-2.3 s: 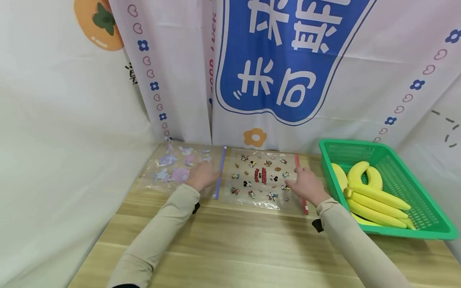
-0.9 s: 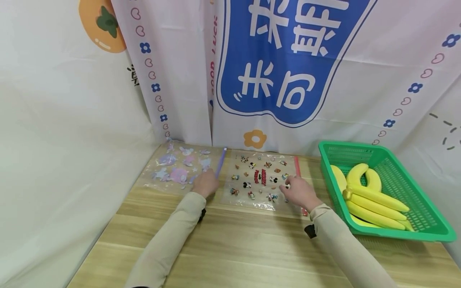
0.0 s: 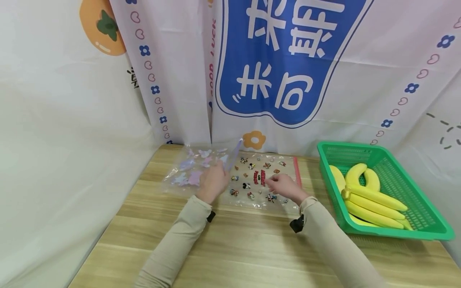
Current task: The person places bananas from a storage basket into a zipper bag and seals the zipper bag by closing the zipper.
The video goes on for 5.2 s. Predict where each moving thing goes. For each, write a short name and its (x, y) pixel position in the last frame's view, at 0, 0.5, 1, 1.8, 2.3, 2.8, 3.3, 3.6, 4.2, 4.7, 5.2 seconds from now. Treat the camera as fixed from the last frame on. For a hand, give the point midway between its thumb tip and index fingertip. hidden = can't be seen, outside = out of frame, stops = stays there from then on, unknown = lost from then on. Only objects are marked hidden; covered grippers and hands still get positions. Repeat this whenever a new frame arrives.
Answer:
clear zipper bag with purple zipper: (202, 168) (225, 175) (228, 178) (232, 179) (234, 178) (233, 176) (233, 176) (233, 175) (237, 177) (242, 180) (246, 178)
left hand: (219, 172) (243, 183) (253, 188) (262, 187) (258, 188) (255, 184) (256, 185) (254, 183) (246, 173) (242, 166) (233, 160)
right hand: (259, 181) (249, 170) (256, 169) (259, 172) (259, 171) (258, 170) (259, 169) (259, 170) (261, 169) (262, 169) (265, 169)

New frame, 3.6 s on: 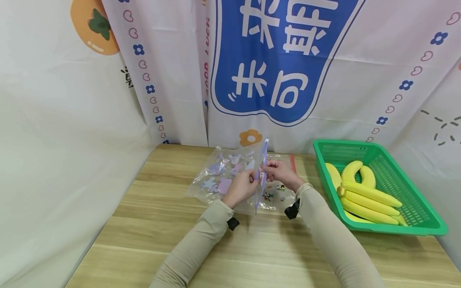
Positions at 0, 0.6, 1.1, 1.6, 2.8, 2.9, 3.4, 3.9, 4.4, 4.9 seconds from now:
clear zipper bag with purple zipper: (229, 174) (232, 176) (237, 179) (241, 177) stops
left hand: (250, 182) (242, 172) (237, 165) (228, 159) (218, 156) (218, 156) (223, 160) (229, 161) stops

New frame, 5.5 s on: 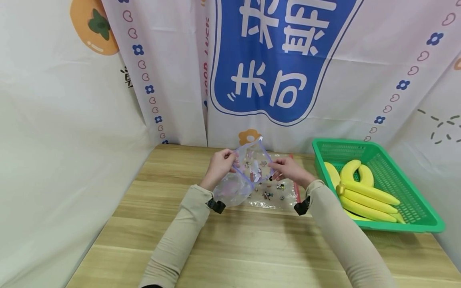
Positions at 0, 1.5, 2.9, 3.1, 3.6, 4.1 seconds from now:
right hand: (262, 166) (303, 157) (340, 177) (343, 181) (347, 184) (348, 184)

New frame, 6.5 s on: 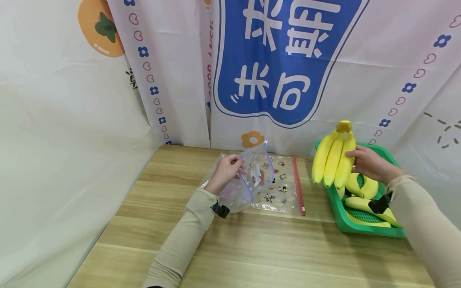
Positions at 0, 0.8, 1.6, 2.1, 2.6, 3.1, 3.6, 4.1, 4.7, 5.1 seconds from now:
bunch of yellow bananas: hidden (298, 157) (279, 160) (279, 159) (277, 159) (275, 163) (269, 170) (264, 174) (255, 180) (249, 184)
left hand: (238, 162) (239, 161) (239, 161) (239, 162) (240, 162) (239, 160) (238, 156) (240, 151) (243, 149) (245, 149)

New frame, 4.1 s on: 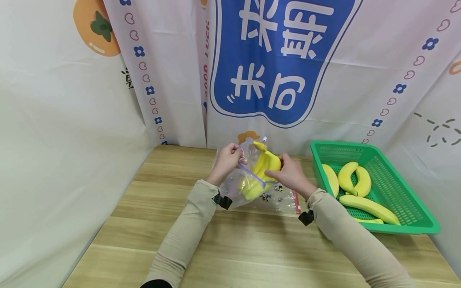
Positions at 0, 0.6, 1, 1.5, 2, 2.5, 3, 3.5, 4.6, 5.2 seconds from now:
bunch of yellow bananas: (260, 173) (252, 179) (246, 182) (238, 187) (234, 187) (231, 188) stops
right hand: (263, 168) (259, 178) (258, 182) (257, 180) (286, 158) (312, 150) (329, 153) (334, 162) (329, 168) (330, 168)

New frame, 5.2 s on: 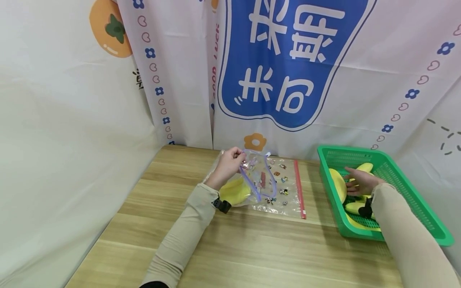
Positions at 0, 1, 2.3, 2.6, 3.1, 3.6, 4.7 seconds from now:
single yellow banana: (339, 183) (339, 183) (348, 172) (347, 168) (333, 167) (311, 172) (276, 184)
right hand: (338, 173) (330, 182) (343, 168) (341, 164) (324, 165) (304, 168) (269, 180)

